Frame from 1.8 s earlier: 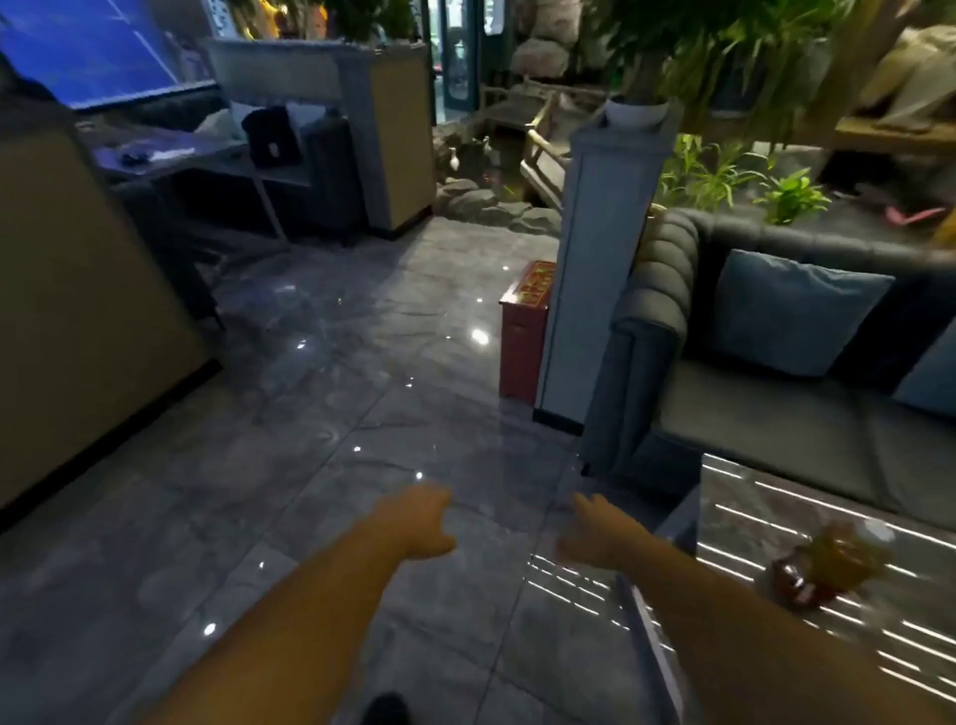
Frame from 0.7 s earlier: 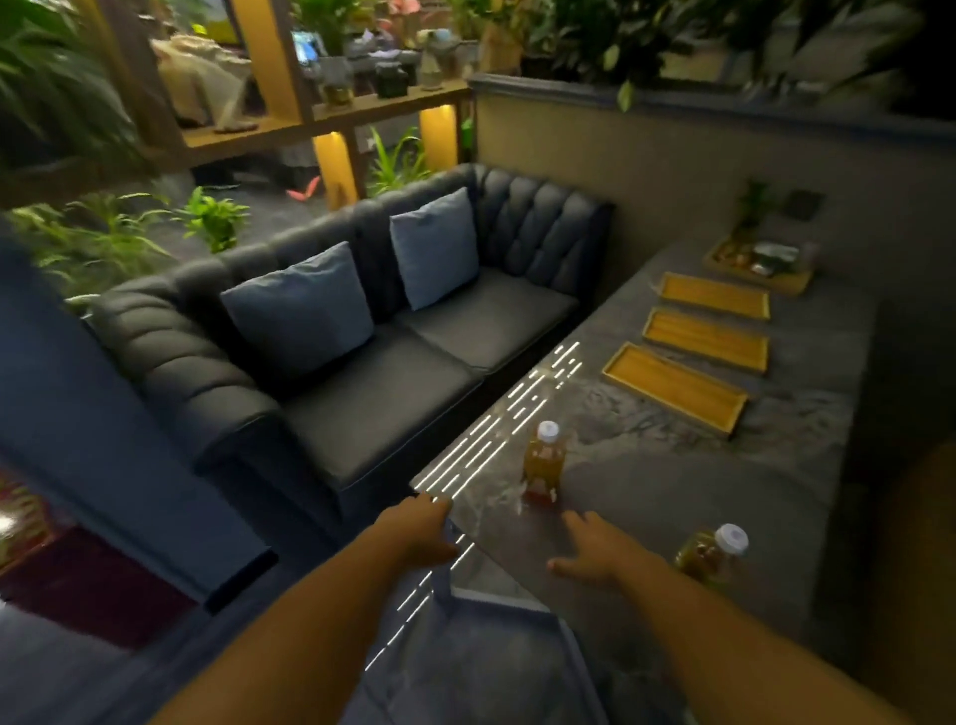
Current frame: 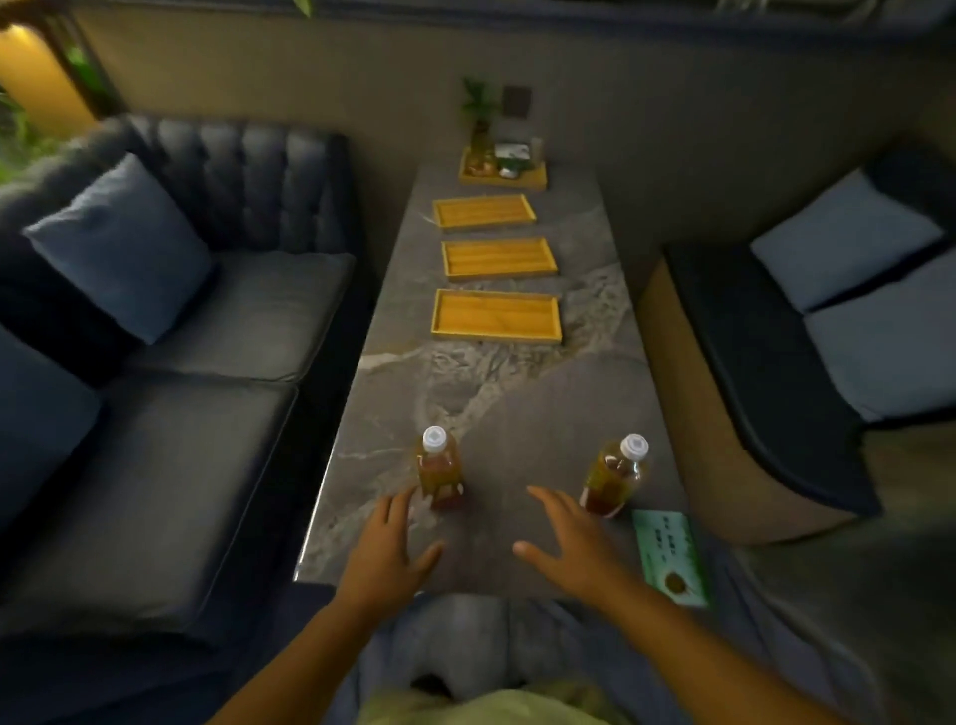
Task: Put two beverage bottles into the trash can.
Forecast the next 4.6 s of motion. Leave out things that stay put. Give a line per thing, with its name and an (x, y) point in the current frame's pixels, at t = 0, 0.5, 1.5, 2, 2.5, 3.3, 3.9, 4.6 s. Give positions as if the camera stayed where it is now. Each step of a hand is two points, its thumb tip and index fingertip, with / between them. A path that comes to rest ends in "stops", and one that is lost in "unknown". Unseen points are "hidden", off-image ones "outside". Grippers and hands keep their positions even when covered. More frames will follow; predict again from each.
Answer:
tea bottle with white cap: (439, 469) (439, 469) (448, 449) (455, 468) (552, 550) outside outside outside
tea bottle with white cap: (612, 478) (612, 478) (612, 456) (586, 473) (692, 635) outside hidden hidden
left hand: (445, 543)/(417, 483) (453, 523)/(401, 459) (476, 472)/(446, 436) (461, 507)/(446, 461) (519, 574)/(554, 519) outside outside outside
right hand: (515, 540)/(532, 483) (600, 528)/(645, 500) (587, 478)/(612, 451) (567, 504)/(601, 458) (688, 685)/(730, 608) outside unknown

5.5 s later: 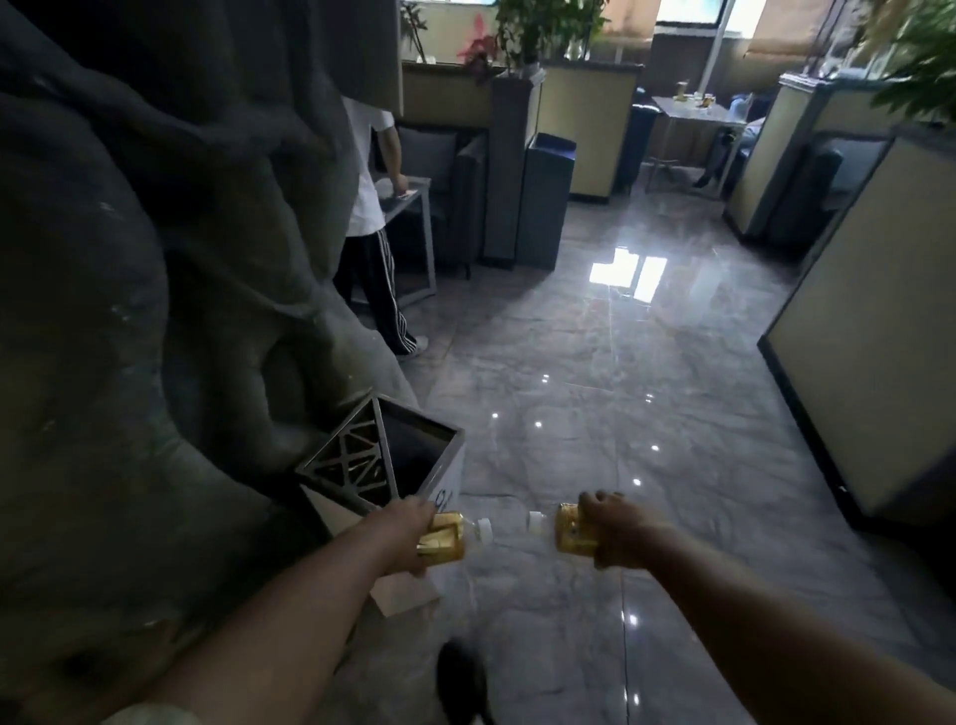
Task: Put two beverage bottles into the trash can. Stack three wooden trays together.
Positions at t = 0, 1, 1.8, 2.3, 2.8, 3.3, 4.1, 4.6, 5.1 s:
tea bottle with white cap: (442, 538) (355, 483) (408, 452) (408, 454) (406, 461) (410, 460) hidden hidden hidden
tea bottle with white cap: (574, 529) (428, 418) (416, 427) (414, 429) (416, 422) (418, 419) hidden hidden hidden
left hand: (423, 573)/(431, 522) (375, 494)/(344, 495) (415, 441)/(405, 453) (414, 438)/(404, 458) (412, 444)/(404, 471) (391, 471)/(361, 506) outside outside unknown
right hand: (596, 565)/(578, 500) (441, 432)/(424, 412) (414, 442)/(417, 441) (410, 440)/(410, 440) (411, 433)/(413, 427) (379, 430)/(355, 415) (248, 678)/(185, 679) outside outside

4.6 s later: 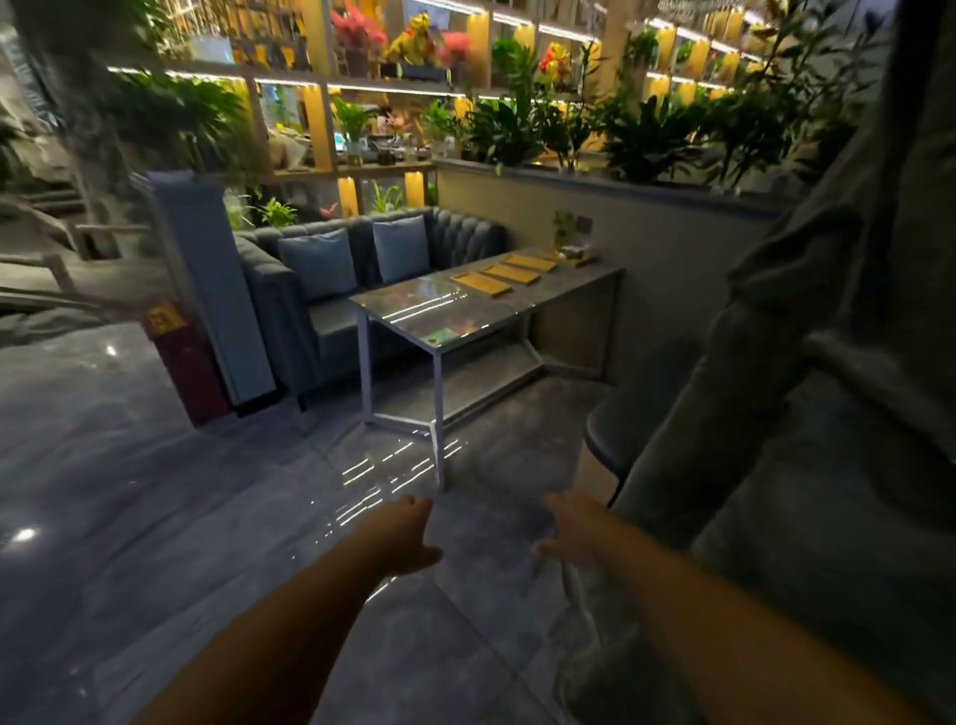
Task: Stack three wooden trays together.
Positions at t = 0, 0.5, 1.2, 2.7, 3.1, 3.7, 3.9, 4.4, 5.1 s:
left hand: (443, 551)/(428, 504) (464, 404)/(451, 379) (472, 327)/(466, 311) (498, 277)/(487, 273) (484, 275)/(471, 274) (484, 282)/(472, 285) (482, 286)/(472, 289) stops
right hand: (531, 546)/(544, 494) (524, 408)/(531, 386) (516, 331)/(521, 318) (522, 272)/(522, 269) (504, 269)/(497, 265) (493, 273)/(487, 275) (492, 277)/(488, 279) (491, 282)/(491, 283) (495, 284)/(496, 284)

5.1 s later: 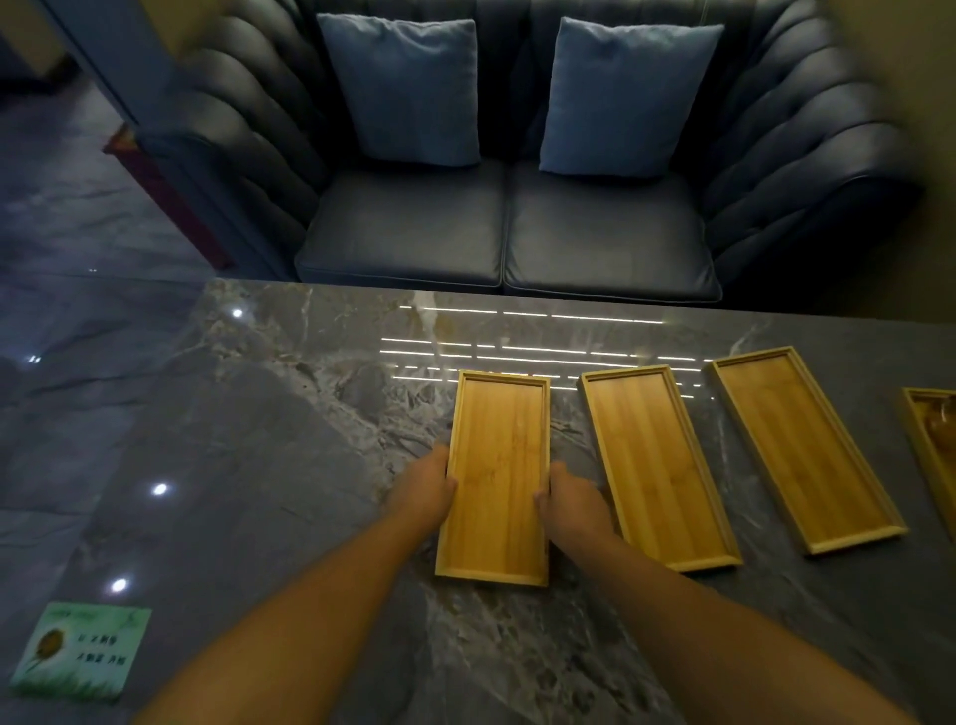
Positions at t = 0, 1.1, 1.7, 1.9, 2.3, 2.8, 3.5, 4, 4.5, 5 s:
rectangular wooden tray: (497, 477) (467, 575) (468, 576) (469, 576) (444, 583) (444, 598) (445, 617) (443, 616) (436, 628) (436, 628)
left hand: (457, 463)/(456, 453) (421, 578)/(420, 568) (449, 481)/(436, 440) (465, 476)/(450, 456) (406, 481)/(381, 477) (346, 551)/(323, 562) (345, 615)/(333, 610) (357, 601)/(337, 579) (529, 549)/(503, 491) (643, 498)/(609, 463)
right hand: (537, 485)/(546, 483) (511, 586)/(519, 589) (524, 679)/(541, 684) (511, 692)/(526, 692) (525, 665)/(536, 665) (540, 620)/(563, 599) (553, 629)/(564, 625) (547, 633)/(563, 622) (610, 571)/(628, 525) (696, 487)/(707, 461)

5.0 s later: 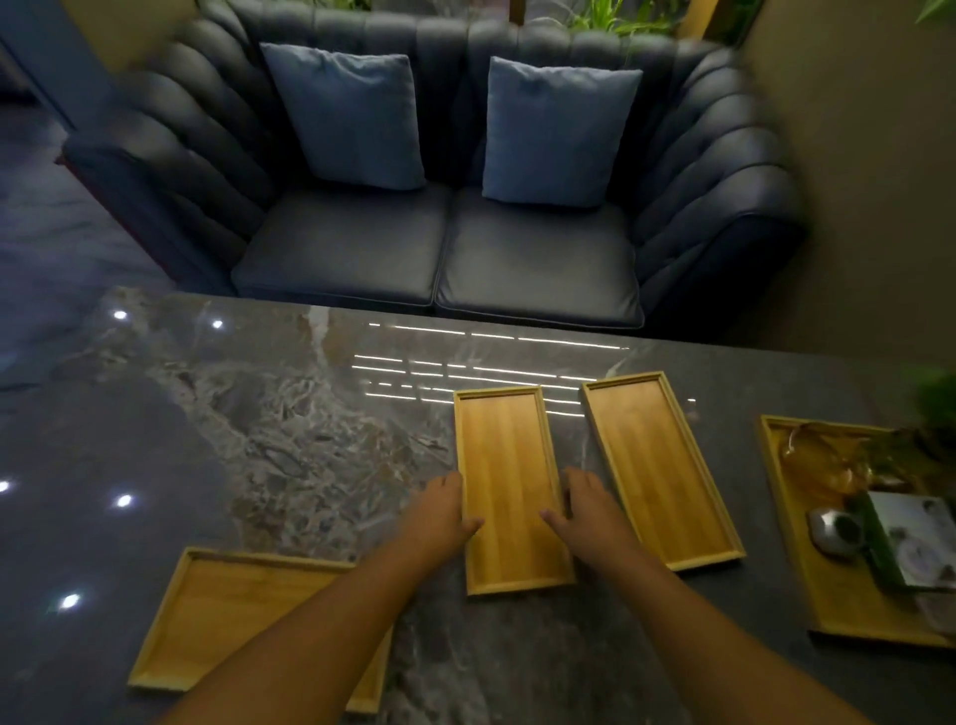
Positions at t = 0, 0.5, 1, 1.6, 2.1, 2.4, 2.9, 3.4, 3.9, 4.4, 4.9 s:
rectangular wooden tray: (511, 487) (510, 488) (520, 478) (490, 503) (306, 516) (213, 517) (204, 519) (233, 564) (248, 654) (249, 649) (259, 632)
left hand: (486, 515)/(464, 480) (481, 492)/(465, 466) (477, 468)/(477, 460) (438, 496)/(432, 458) (259, 520)/(271, 484) (168, 533)/(187, 497) (165, 565)/(184, 523) (104, 522)/(129, 502) (145, 622)/(149, 611) (147, 605)/(143, 620) (166, 587)/(161, 602)
right hand: (538, 506)/(557, 481) (546, 478)/(553, 478) (558, 473)/(561, 471) (542, 497)/(547, 479) (359, 510)/(367, 490) (298, 544)/(295, 532) (273, 579)/(306, 551) (330, 600)/(350, 560) (374, 648)/(378, 636) (379, 635)/(375, 650) (387, 613)/(385, 633)

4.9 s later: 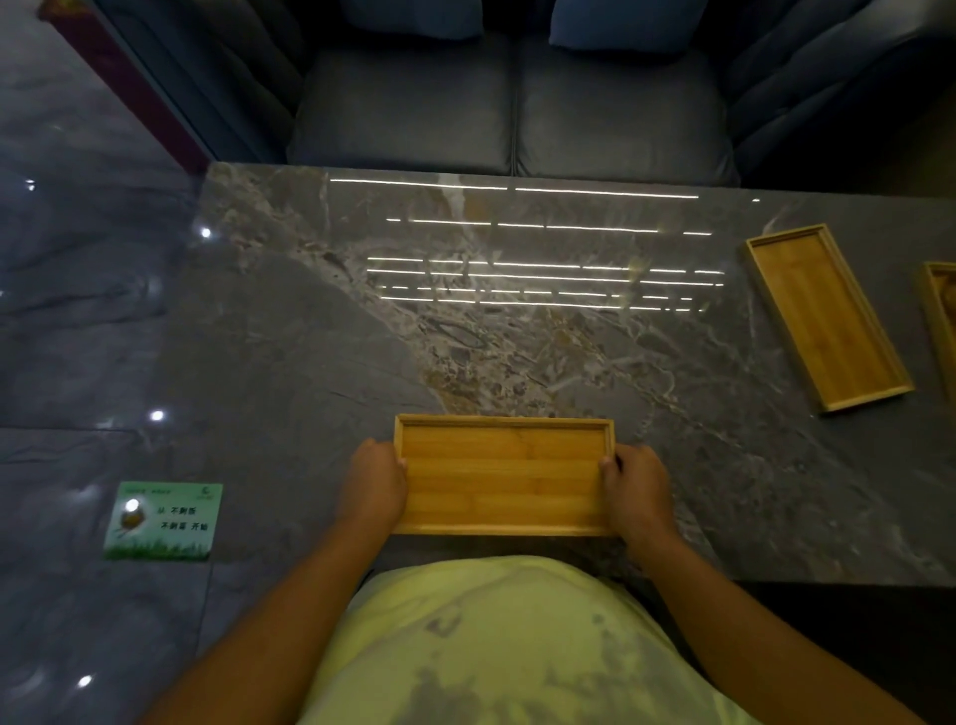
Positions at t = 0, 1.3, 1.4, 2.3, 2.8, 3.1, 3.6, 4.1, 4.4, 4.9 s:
rectangular wooden tray: (505, 477) (504, 473) (504, 474) (496, 444) (496, 444) (496, 444) (496, 444) (496, 444) (496, 444) hidden
rectangular wooden tray: (828, 317) (828, 317) (828, 317) (828, 317) (828, 317) (828, 317) (830, 326) (828, 331) (861, 315) (951, 289)
left hand: (398, 449)/(391, 463) (412, 452)/(392, 441) (413, 442)/(386, 422) (550, 393)/(540, 352) (712, 381)/(685, 343) (776, 366)/(746, 338) (815, 333)/(783, 317) (796, 329)/(780, 312) (823, 310)/(814, 297) (910, 275)/(891, 252)
right hand: (611, 455)/(608, 472) (600, 456)/(612, 448) (598, 453)/(617, 438) (647, 417)/(673, 376) (798, 369)/(803, 334) (860, 347)/(874, 325) (867, 318)/(872, 317) (864, 311)/(863, 306) (900, 303)/(896, 293) outside

